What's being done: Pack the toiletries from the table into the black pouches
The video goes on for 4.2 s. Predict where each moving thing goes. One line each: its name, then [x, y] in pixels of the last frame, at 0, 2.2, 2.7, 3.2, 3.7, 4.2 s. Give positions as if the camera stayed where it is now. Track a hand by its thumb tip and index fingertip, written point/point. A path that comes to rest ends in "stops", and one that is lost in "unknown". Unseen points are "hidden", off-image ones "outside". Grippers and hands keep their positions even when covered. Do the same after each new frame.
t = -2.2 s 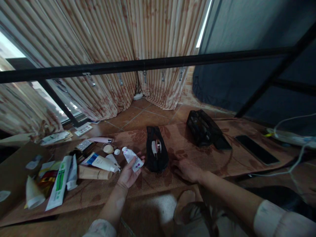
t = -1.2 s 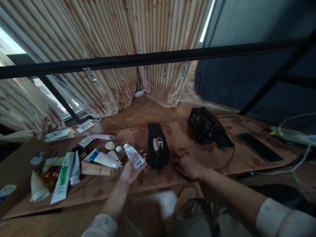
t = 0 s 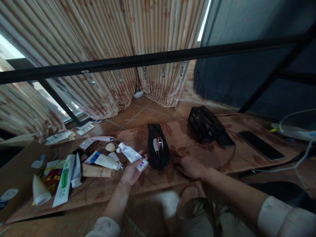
flattened lavender-white tube: [132, 155] [140, 153] [152, 145] [152, 147] [157, 150] [157, 150]
small black zip pouch: [159, 147] [159, 147] [159, 147] [159, 147] [159, 147] [156, 140]
left hand: [143, 160]/[142, 151] [151, 166]/[145, 174] [149, 152]/[156, 152] [150, 149]/[159, 148] [159, 161]/[161, 160] [170, 151]/[172, 152]

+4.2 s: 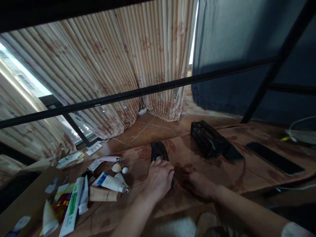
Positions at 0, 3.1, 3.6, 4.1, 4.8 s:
white tube with blue end: [110, 182] [110, 182] [111, 183] [128, 182] [143, 180]
small black zip pouch: [160, 158] [163, 166] stops
left hand: [173, 171]/[176, 171] [108, 194]/[115, 177] [110, 186]/[119, 176] [131, 191]/[131, 179] [144, 177]/[145, 176]

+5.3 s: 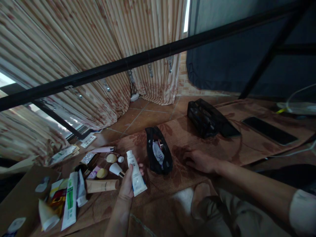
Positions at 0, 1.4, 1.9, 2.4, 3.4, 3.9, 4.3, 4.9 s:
flattened lavender-white tube: [158, 153] [158, 153] [156, 147] [156, 151] [154, 163] stops
left hand: [134, 164]/[139, 161] [133, 161]/[129, 155] [163, 160]/[164, 163] [150, 163]/[154, 167] [136, 189]/[138, 179] [102, 178]/[98, 172] [110, 177]/[109, 169] [109, 186]/[108, 178]
right hand: [187, 163]/[184, 163] [178, 171]/[166, 164] [179, 177]/[165, 171] [180, 175]/[166, 170] [181, 164]/[173, 161] [180, 164]/[173, 162] [179, 166]/[172, 164] [180, 163]/[172, 162]

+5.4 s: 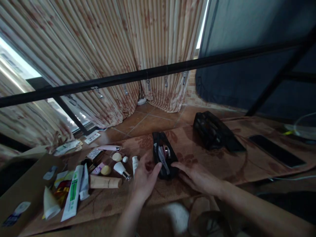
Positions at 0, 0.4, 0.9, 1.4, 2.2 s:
small black zip pouch: [165, 156] [168, 163] stops
left hand: [158, 164]/[149, 154] [155, 178]/[151, 164] [164, 177]/[157, 164] [130, 173]/[126, 168] [147, 180]/[148, 171]
right hand: [182, 174]/[170, 166] [185, 177]/[185, 177] [185, 175]/[180, 172] [186, 170]/[180, 169] [185, 167]/[178, 163]

